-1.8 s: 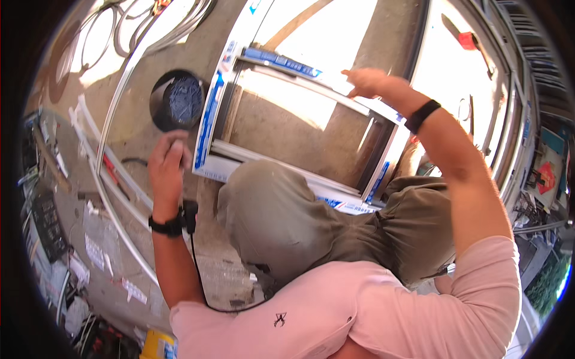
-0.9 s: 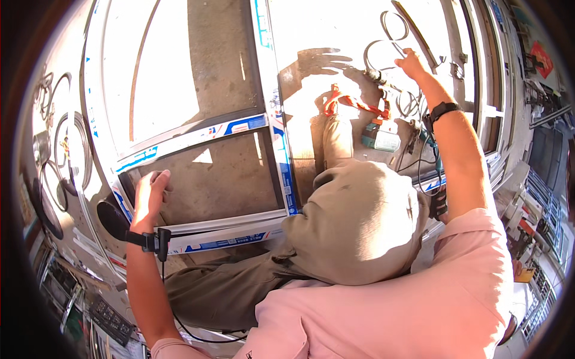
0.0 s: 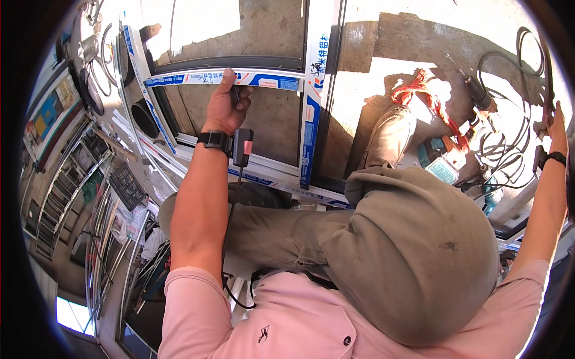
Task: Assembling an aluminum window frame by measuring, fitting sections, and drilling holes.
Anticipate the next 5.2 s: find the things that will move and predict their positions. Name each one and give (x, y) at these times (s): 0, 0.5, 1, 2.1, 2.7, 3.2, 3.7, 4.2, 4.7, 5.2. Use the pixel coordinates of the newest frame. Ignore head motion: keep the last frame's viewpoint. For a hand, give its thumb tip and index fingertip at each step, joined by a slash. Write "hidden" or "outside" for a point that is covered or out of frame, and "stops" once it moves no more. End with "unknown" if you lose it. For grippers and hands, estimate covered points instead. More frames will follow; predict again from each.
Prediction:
claw hammer: (548, 83) (557, 120) (546, 286) (259, 153) (261, 150) (274, 148) (262, 168) (310, 111) (494, 57) hidden
left hand: (228, 69)/(240, 73) (231, 63)/(241, 69) (250, 47)/(264, 45) (237, 48)/(248, 49) (237, 48)/(250, 48) (238, 49)/(250, 50) (241, 49)/(252, 48) (234, 59)/(245, 56) (291, 115)/(296, 105) (325, 91)/(342, 85)
right hand: (556, 101)/(549, 103) (553, 114)/(550, 117) unknown

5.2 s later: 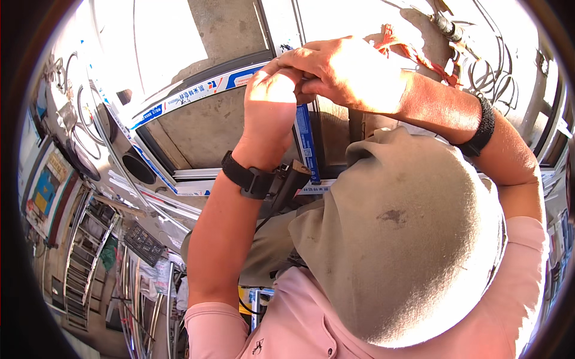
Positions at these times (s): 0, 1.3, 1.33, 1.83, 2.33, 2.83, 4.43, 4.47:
left hand: (297, 65)/(313, 56) (246, 97)/(251, 71) (246, 97)/(251, 71) (245, 99)/(250, 71) (244, 99)/(249, 71) (241, 98)/(249, 73) (257, 89)/(259, 67) (257, 88)/(259, 66)
right hand: (305, 89)/(279, 62) (306, 76)/(303, 72) (306, 76)/(303, 72) (305, 77)/(303, 74) (307, 78)/(304, 75) stops

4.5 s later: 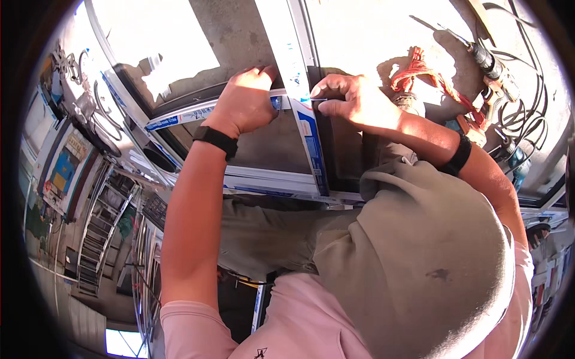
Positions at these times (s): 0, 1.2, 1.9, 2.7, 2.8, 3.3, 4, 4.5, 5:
orange cordless drill with teal battery: (490, 101) (490, 101) (490, 101) (490, 101) (490, 101) (477, 125) (466, 134) (457, 138) (448, 141)
left hand: (270, 102)/(273, 77) (276, 95)/(274, 90) (273, 96)/(275, 90) (276, 93)/(275, 80) (277, 92)/(276, 76) (275, 92)/(273, 72) (285, 95)/(286, 71) (275, 96)/(279, 70) (270, 91)/(273, 71)
right hand: (321, 105)/(316, 97) (335, 92)/(338, 90) (331, 92)/(342, 97) (473, 70)/(478, 63) (515, 93)/(521, 99) (476, 115)/(477, 101) (466, 123)/(456, 111) (459, 128)/(449, 118) (453, 125)/(441, 120)

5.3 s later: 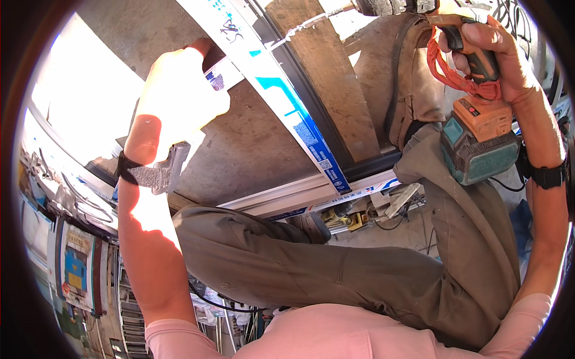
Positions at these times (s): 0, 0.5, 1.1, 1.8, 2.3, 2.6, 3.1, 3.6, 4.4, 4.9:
orange cordless drill with teal battery: (470, 54) (475, 57) (500, 72) (488, 68) (480, 66) (480, 70) (487, 75) (497, 75) (477, 68) (453, 39)
long silver screw: (278, 44) (278, 44) (278, 44) (278, 44) (278, 44) (278, 44) (278, 44) (278, 44) (266, 51) (272, 50)
left hand: (211, 85)/(206, 64) (205, 90)/(205, 67) (216, 87)/(209, 64) (209, 89)/(203, 73) (203, 90)/(193, 77) (204, 93)/(196, 79) (213, 93)/(198, 77) (217, 87)/(206, 72) (209, 93)/(202, 76) (201, 94)/(203, 60)
right hand: (465, 28)/(443, 31) (468, 31)/(437, 22) (472, 33)/(443, 20) (462, 27)/(433, 18) (453, 28)/(424, 24) (447, 27)/(420, 22) (457, 33)/(430, 28) (469, 32)/(440, 24) (455, 29)/(427, 30) (460, 27)/(439, 33)

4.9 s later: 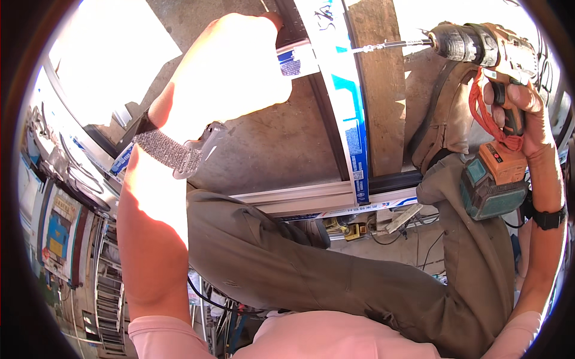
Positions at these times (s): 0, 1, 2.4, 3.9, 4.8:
orange cordless drill with teal battery: (508, 94) (505, 94) (509, 100) (511, 110) (491, 99)
long silver screw: (357, 50) (352, 51) (370, 46) (371, 60) (358, 70)
left hand: (265, 69)/(276, 35) (270, 81)/(272, 47) (281, 70)/(291, 25) (287, 74)/(280, 45) (257, 102)/(258, 51)
right hand: (512, 83)/(491, 80) (509, 81)/(487, 80) (514, 89)/(490, 84) (519, 100)/(494, 91) (505, 102)/(483, 105)

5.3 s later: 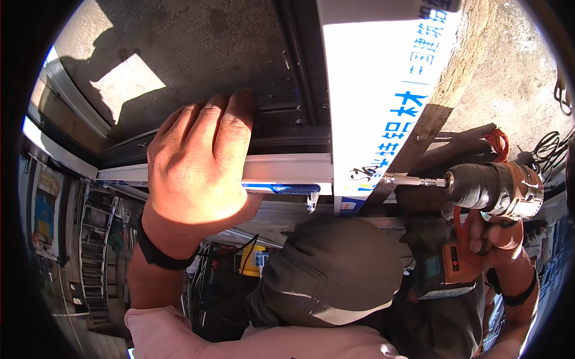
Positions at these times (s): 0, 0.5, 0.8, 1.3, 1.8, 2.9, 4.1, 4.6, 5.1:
orange cordless drill with teal battery: (485, 211) (491, 203) (490, 207) (490, 206) (488, 202) (495, 208) (493, 212) (501, 206) (510, 183)
long silver screw: (381, 178) (396, 172) hidden hidden hidden hidden (335, 162) (294, 150) (266, 123)
left hand: (231, 159)/(248, 97) (239, 157)/(253, 85) (239, 154)/(253, 82) (238, 156)/(257, 85) (245, 149)/(253, 95) (253, 149)/(259, 96) (238, 159)/(253, 98) (236, 151)/(242, 108) (218, 137)/(221, 92)
right hand: (498, 234)/(474, 192) (495, 225)/(479, 184) (497, 227)/(477, 188) (500, 229)/(476, 180) (493, 223)/(474, 181) (498, 228)/(485, 168) (475, 236)/(465, 205) (481, 203)/(467, 159) (495, 223)/(495, 178)

